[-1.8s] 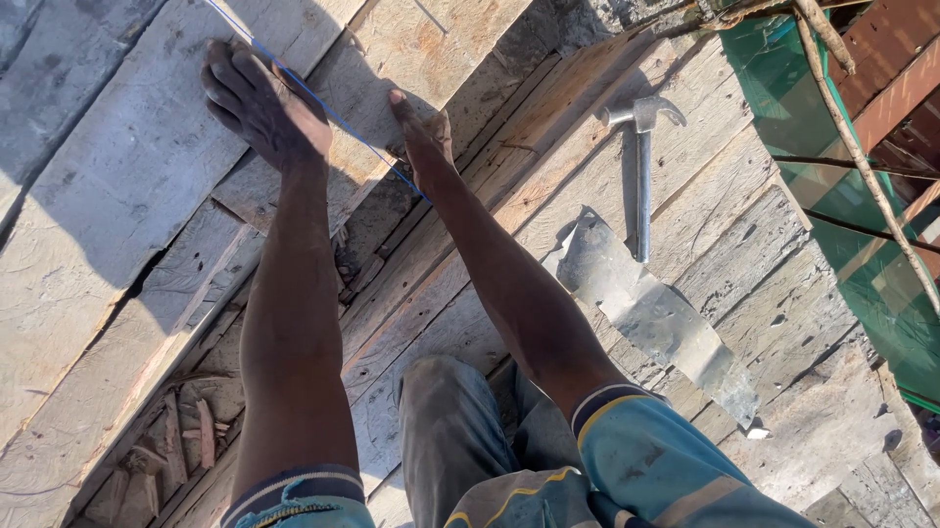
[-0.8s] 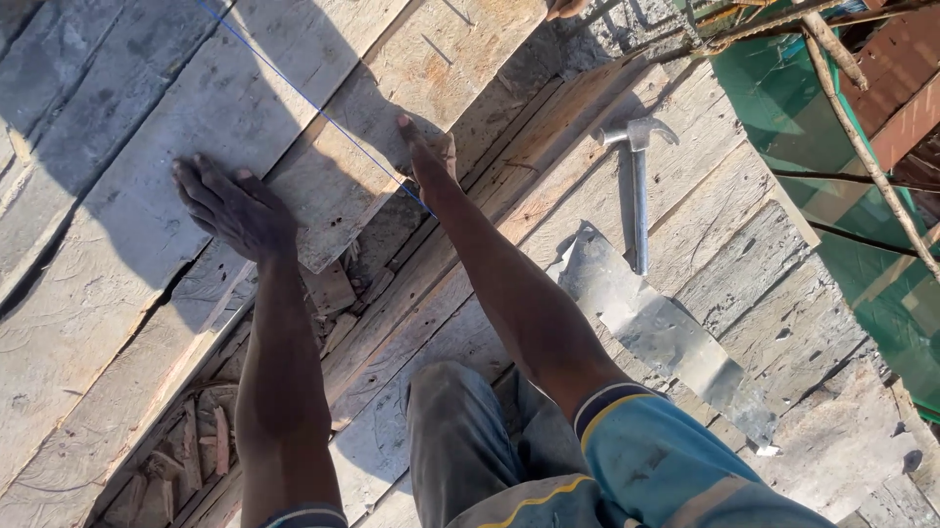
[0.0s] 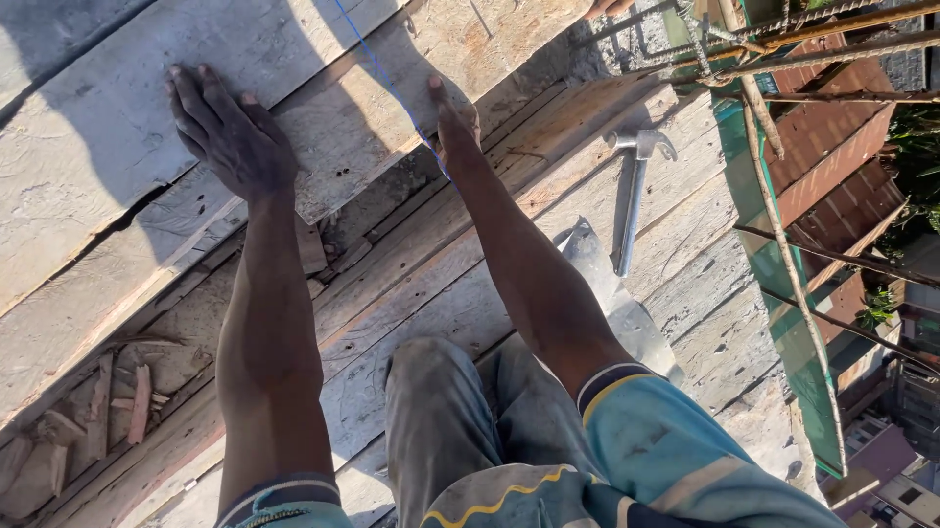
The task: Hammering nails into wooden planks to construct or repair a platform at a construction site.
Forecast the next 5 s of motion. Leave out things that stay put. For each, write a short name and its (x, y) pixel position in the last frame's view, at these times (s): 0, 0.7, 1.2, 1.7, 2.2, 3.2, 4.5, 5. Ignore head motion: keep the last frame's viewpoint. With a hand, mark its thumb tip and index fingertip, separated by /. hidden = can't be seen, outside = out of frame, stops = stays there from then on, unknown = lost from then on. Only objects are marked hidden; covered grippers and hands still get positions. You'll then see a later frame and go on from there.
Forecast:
short wide wooden plank with nails: (411, 81) (421, 68) (434, 58) (436, 62) (432, 69) (423, 72) (416, 81) (416, 84)
left hand: (238, 93)/(199, 62) (239, 86)/(199, 55) (253, 87)/(210, 58) (270, 87)/(229, 57) (254, 81)/(217, 50) (241, 86)/(207, 55) stops
right hand: (433, 73)/(449, 98) (432, 67)/(435, 87) (418, 58)/(434, 83) (441, 62)/(449, 85) (443, 66)/(434, 79) (434, 69)/(426, 87) (435, 72)/(427, 92) (436, 74)/(434, 103)

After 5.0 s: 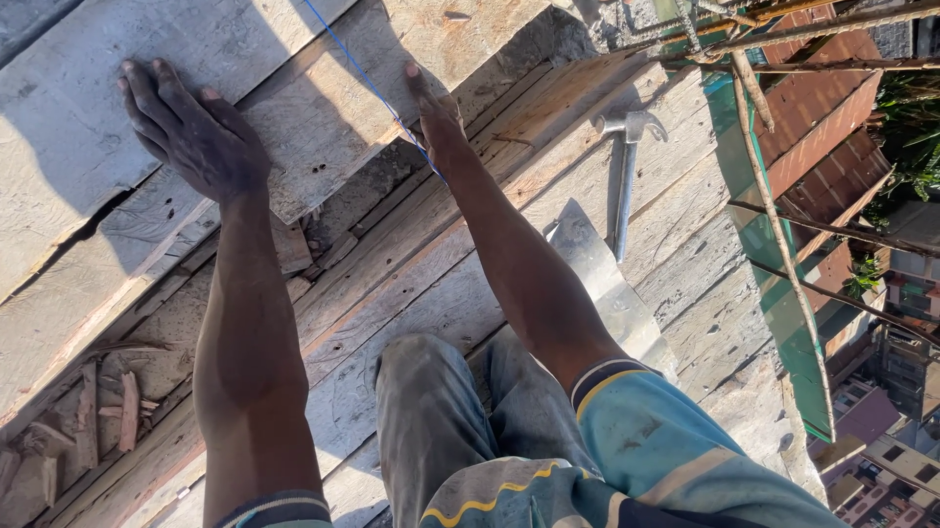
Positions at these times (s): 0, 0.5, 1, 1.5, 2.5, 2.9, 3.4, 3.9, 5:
short wide wooden plank with nails: (389, 76) (390, 72) (390, 75) (389, 77) (388, 80) (389, 76) (381, 79) (374, 101) (392, 89)
left hand: (197, 92)/(157, 58) (197, 91)/(158, 58) (206, 93)/(161, 57) (197, 92)/(156, 57) (204, 99)/(157, 60) (213, 98)/(157, 57) (214, 86)/(163, 50) (217, 91)/(173, 69) (277, 164)/(274, 186)
right hand: (409, 66)/(410, 94) (411, 67)/(407, 87) (413, 74)/(408, 72) (410, 73)/(412, 76) (411, 77)/(410, 77) (410, 80)/(406, 78) (409, 73)/(408, 70) (422, 83)/(423, 83) (575, 302)/(569, 300)

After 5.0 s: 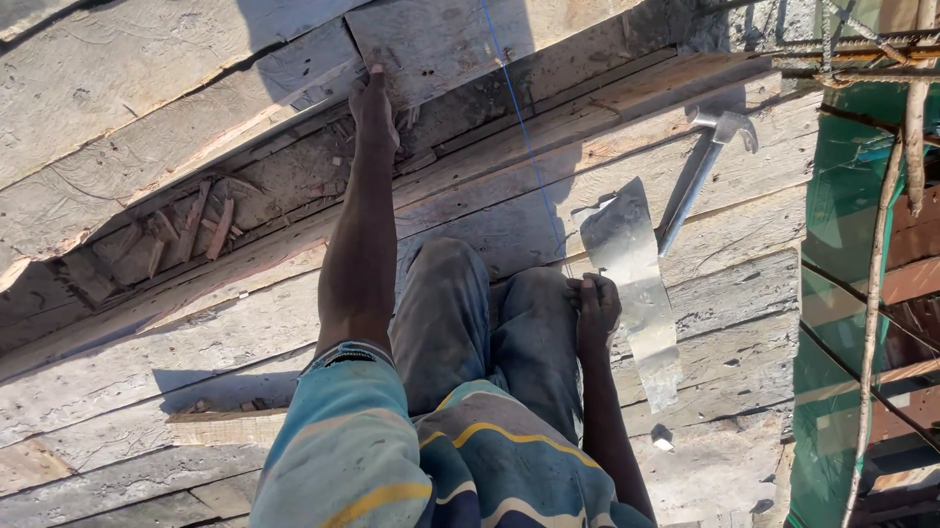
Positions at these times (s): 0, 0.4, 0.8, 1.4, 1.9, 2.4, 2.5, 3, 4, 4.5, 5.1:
short wide wooden plank with nails: (492, 32) (495, 25) (522, 12) (534, 8) (541, 7) (547, 12) (549, 13) (529, 12) (512, 33) stops
left hand: (373, 72)/(366, 92) (372, 69)/(360, 91) (379, 69)/(383, 96) (368, 167)/(373, 180) (344, 227)/(348, 230) (347, 227)/(350, 231) (346, 226)/(349, 229) (342, 220)/(346, 222) (337, 225)/(341, 226) stops
right hand: (587, 285)/(582, 282) (585, 282)/(581, 279) (588, 277)/(585, 275) (581, 255)/(579, 253) (451, 85)/(438, 65) (454, 73)/(433, 38) (454, 73)/(435, 34) (434, 92)/(440, 39) (454, 75)/(463, 85) (457, 80)/(462, 86) (460, 81)/(466, 85)

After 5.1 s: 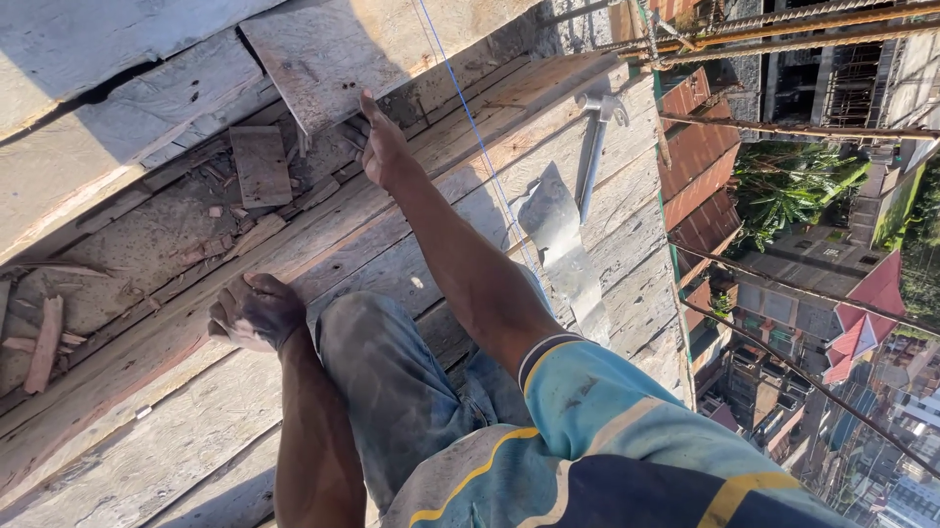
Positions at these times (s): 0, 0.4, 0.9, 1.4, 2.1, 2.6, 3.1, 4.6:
short wide wooden plank with nails: (399, 32) (401, 33) (398, 38) (403, 39) (415, 30) (420, 34) (399, 35) (305, 88)
left hand: (248, 277)/(251, 281) (250, 276)/(253, 280) (250, 277)/(254, 281) (253, 276)/(254, 277) (263, 264)/(267, 267) (262, 261)/(264, 266) (246, 264)/(247, 269) (255, 251)/(257, 257)
right hand: (362, 87)/(356, 95) (355, 88)/(355, 99) (353, 98)/(354, 102) (352, 91)/(355, 100) (356, 71)/(356, 83) (357, 82)/(361, 106) (379, 171)/(382, 149) (327, 77)/(348, 75)

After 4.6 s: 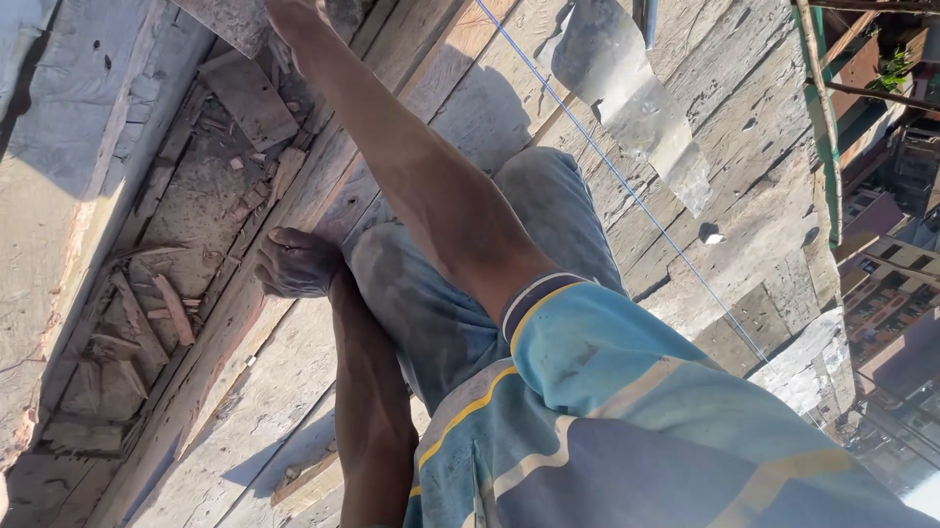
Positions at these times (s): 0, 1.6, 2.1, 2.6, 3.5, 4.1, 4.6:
short wide wooden plank with nails: (242, 15) hidden hidden hidden outside outside outside
left hand: (273, 237)/(282, 236) (270, 227)/(273, 225) (266, 205)/(271, 207) (267, 214)/(274, 215) (268, 228)/(274, 226) stops

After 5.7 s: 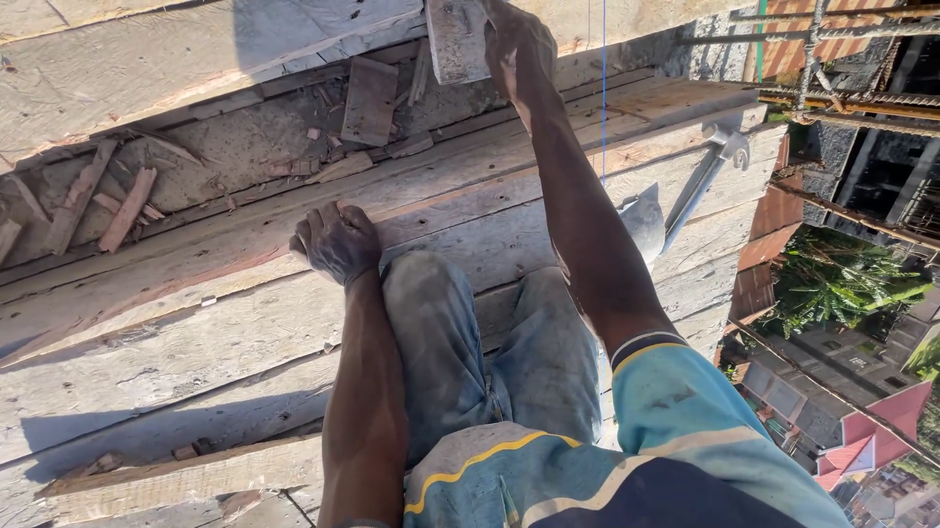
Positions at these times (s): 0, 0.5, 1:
short wide wooden plank with nails: (580, 21) (593, 1) (605, 5)
left hand: (343, 206)/(342, 211) (349, 197)/(346, 203) (354, 190)/(352, 197)
right hand: (498, 28)/(499, 53) (518, 3)/(508, 49) (511, 26)/(508, 22)

